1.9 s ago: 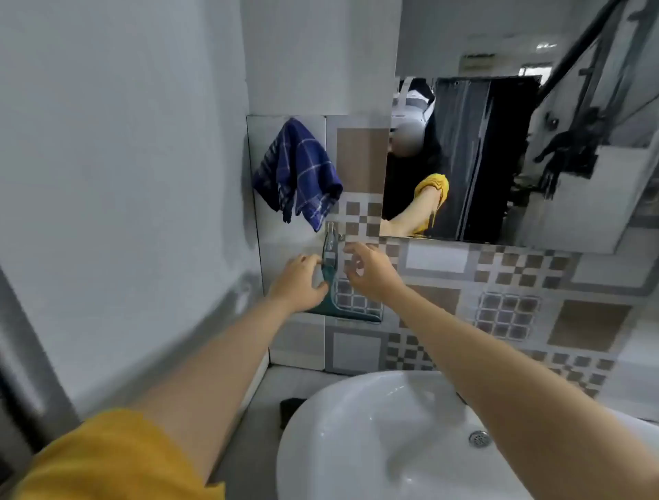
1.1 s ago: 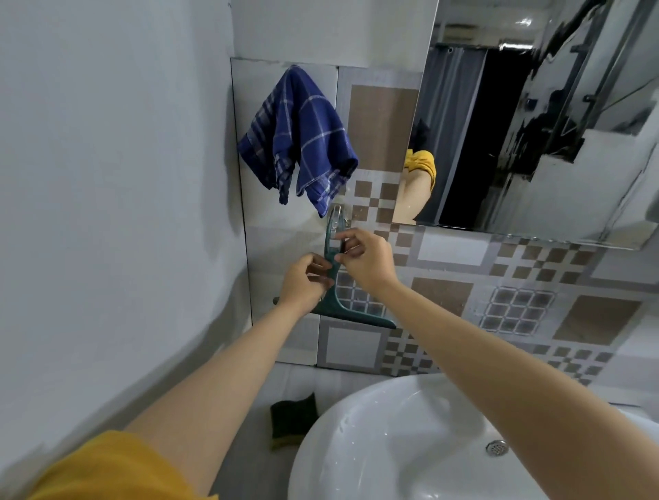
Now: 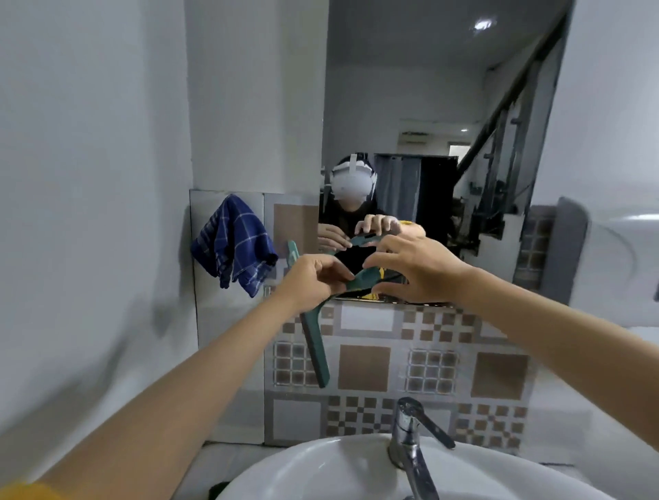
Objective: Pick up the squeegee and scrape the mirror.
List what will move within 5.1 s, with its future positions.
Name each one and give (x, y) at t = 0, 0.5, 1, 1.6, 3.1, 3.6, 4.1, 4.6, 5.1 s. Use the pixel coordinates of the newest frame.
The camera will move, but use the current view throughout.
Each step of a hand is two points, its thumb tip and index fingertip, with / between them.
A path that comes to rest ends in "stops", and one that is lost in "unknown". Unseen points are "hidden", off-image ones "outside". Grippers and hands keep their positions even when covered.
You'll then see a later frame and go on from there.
teal squeegee: (332, 291) (415, 131) (369, 35) (363, 4) (547, 45) (473, 71) (361, 79) (383, 94) (453, 106)
left hand: (341, 288)/(350, 278) (347, 187)/(338, 156) (321, 200)/(319, 140) (330, 204)/(328, 133) (325, 203)/(325, 130) (327, 204)/(322, 132) (327, 203)/(319, 135) (330, 220)/(322, 160) (328, 227)/(322, 165)
right hand: (373, 287)/(365, 265) (451, 143)/(447, 127) (394, 42)/(393, 29) (389, 3)/outside (551, 74)/(557, 76) (461, 90)/(467, 93) (353, 104)/(358, 102) (402, 126)/(406, 112) (488, 134)/(486, 118)

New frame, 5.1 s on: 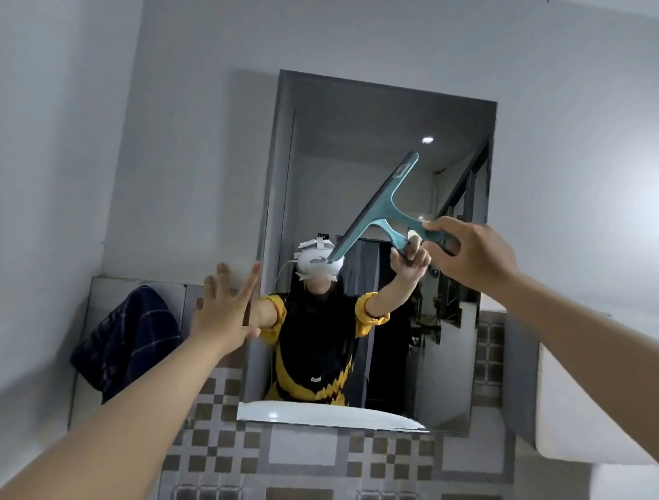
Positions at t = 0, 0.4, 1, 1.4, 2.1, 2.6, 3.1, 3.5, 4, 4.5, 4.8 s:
teal squeegee: (391, 212) (446, 227) (464, 252) (434, 267) (296, 258) (309, 266) (353, 270) (425, 283) (471, 314) (444, 323) (429, 326)
left hand: (260, 327)/(255, 258) (252, 320)/(258, 257) (266, 328)/(253, 264) (260, 324)/(256, 263) (249, 356)/(246, 294) (251, 369)/(247, 300) (250, 370)/(249, 301) (249, 370)/(251, 302) (248, 372)/(250, 303) (248, 373)/(248, 307) (250, 368)/(249, 304)
right hand: (428, 242)/(425, 225) (488, 260)/(483, 245) (483, 295)/(487, 285) (424, 286)/(433, 291) (272, 283)/(283, 287) (316, 310)/(328, 296) (386, 310)/(386, 287) (464, 328)/(463, 307) (492, 359)/(497, 350) (452, 363)/(459, 360) (424, 355)/(434, 356)

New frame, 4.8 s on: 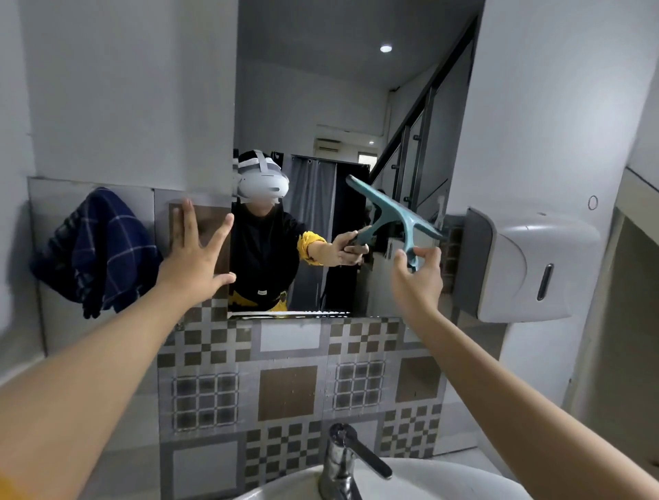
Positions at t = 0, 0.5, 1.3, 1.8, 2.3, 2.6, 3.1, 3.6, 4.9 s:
teal squeegee: (408, 224) (326, 225) (278, 226) (316, 237) (366, 247) (382, 252) (404, 277) (394, 299) (292, 310)
left hand: (234, 274)/(228, 210) (235, 272)/(227, 214) (232, 315)/(228, 263) (227, 312)/(225, 264) (228, 315)/(225, 267) (227, 314)/(225, 267) (227, 313)/(225, 268) (227, 313)/(225, 267) (209, 339)/(216, 280)
right hand: (403, 249)/(410, 250) (310, 245)/(320, 251) (294, 278)/(303, 261) (344, 285)/(347, 263) (393, 291)/(395, 274) (409, 297)/(412, 279) (412, 324)/(419, 317) (392, 335)/(399, 335) (271, 334)/(278, 338)

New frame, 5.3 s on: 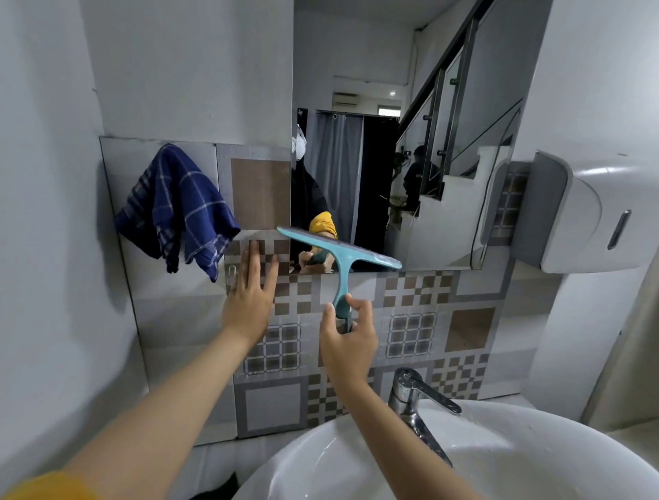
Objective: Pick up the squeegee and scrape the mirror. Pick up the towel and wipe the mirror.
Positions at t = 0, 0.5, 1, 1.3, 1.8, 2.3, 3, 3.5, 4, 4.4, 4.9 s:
teal squeegee: (344, 264) (358, 288) (350, 307) (314, 312) (275, 321) (230, 344) (236, 346) stops
blue plaid towel: (177, 209) (177, 209) (177, 209) (177, 209) (177, 209) (177, 209) (177, 209) (175, 207) (183, 192) (224, 212) (289, 216)
left hand: (266, 308)/(271, 257) (266, 306)/(266, 256) (320, 295)/(320, 270) (338, 321)/(351, 313) (283, 323)/(293, 312) (235, 333)/(233, 313) (204, 303)/(200, 291) (204, 225)/(174, 202) (146, 190)/(155, 176) (135, 160)/(183, 148) (262, 155)/(251, 128)
right hand: (327, 305)/(338, 303) (356, 333)/(365, 326) (369, 342)/(375, 330) (362, 338)/(358, 314) (316, 285)/(320, 249) (237, 281)/(244, 248) (238, 247)/(240, 237) (174, 168)/(179, 148) (163, 144)/(127, 110) (213, 145)/(177, 108) (320, 180)/(313, 140)

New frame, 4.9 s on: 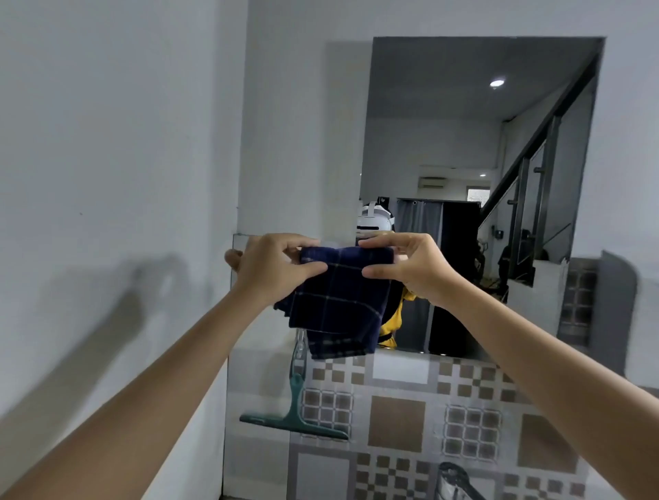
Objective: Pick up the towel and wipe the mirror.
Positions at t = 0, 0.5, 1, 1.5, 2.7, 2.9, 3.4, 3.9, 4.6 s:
blue plaid towel: (340, 297) (443, 283) (497, 276) (576, 149) (432, 65) (400, 82) (462, 104) (561, 118) (469, 144)
left hand: (324, 256)/(320, 239) (429, 231)/(446, 227) (488, 236)/(502, 220) (540, 145)/(512, 128) (370, 223)/(374, 147) (370, 224)/(371, 150) (370, 223)/(369, 152) (373, 220)/(374, 149) (366, 229)/(367, 167)
right hand: (362, 274)/(358, 248) (477, 275)/(473, 254) (527, 270)/(526, 247) (606, 113)/(606, 95) (395, 75)/(408, 33) (370, 96)/(368, 58) (429, 122)/(429, 84) (525, 123)/(540, 87) (436, 136)/(462, 107)

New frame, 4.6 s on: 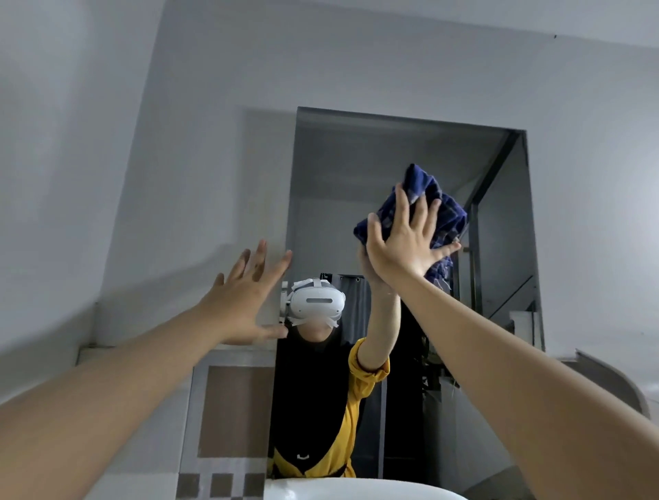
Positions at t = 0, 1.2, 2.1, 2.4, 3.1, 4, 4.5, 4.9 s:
blue plaid towel: (414, 225) (466, 256) (394, 275) (325, 257) (392, 304) (478, 347) (355, 330) (319, 341)
left hand: (290, 334)/(290, 248) (291, 386)/(283, 285) (287, 424)/(277, 331) (285, 435)/(273, 337) (284, 440)/(274, 341) (278, 434)/(275, 353) (278, 466)/(270, 381) (276, 467)/(266, 385)
right hand: (375, 214)/(400, 184) (432, 273)/(431, 232) (343, 286)/(364, 246) (281, 275)/(292, 232) (357, 338)/(352, 292) (429, 345)/(453, 309) (304, 352)/(317, 306) (290, 385)/(276, 346)

